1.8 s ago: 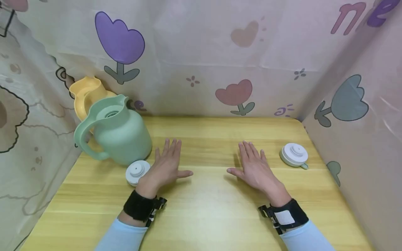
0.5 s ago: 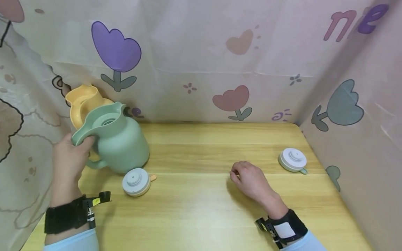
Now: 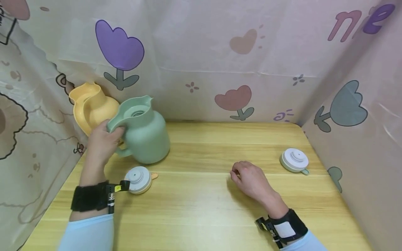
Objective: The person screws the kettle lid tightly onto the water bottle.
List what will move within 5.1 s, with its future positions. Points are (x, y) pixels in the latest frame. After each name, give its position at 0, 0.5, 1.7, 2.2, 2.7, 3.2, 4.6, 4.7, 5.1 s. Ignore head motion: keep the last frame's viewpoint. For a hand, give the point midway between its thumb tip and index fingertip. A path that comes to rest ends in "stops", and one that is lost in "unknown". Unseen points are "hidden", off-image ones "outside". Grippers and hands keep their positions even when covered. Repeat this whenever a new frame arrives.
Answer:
green thermos jug: (144, 135) (182, 140) (195, 147) (197, 149) (199, 150) (200, 151) (204, 154) stops
green and white lid with green tab: (295, 160) (295, 160) (267, 153) (239, 154) (236, 154) (237, 147) (200, 119) (200, 120) (200, 123)
left hand: (119, 129) (163, 135) (178, 143) (180, 144) (182, 145) (183, 146) (195, 150) stops
right hand: (237, 175) (251, 165) (276, 154) (247, 156) (244, 157) (246, 150) (199, 116) (199, 119) (198, 123)

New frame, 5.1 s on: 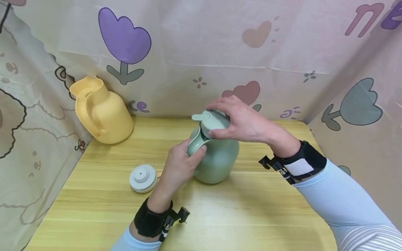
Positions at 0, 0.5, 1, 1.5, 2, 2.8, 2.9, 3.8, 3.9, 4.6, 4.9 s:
right hand: (210, 122) (211, 125) (221, 120) (222, 121) (220, 121) (220, 120) (220, 119) (224, 117) (225, 117) (218, 120) (215, 122)

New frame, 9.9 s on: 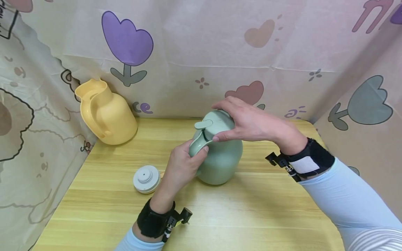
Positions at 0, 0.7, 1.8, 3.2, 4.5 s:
right hand: (216, 124) (216, 124) (216, 123) (223, 121) (217, 125)

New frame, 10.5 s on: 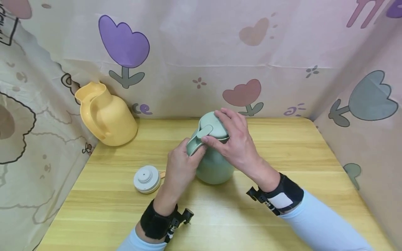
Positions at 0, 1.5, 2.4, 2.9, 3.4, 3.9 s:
green thermos jug: (214, 155) (221, 137) (270, 123) (283, 120) stops
green and white lid with green tab: (214, 125) (227, 112) (284, 95) (300, 92) stops
left hand: (206, 148) (236, 166) (227, 189) (226, 190) (225, 187) (218, 179)
right hand: (212, 127) (229, 139) (294, 113) (314, 109) (305, 110) (222, 156)

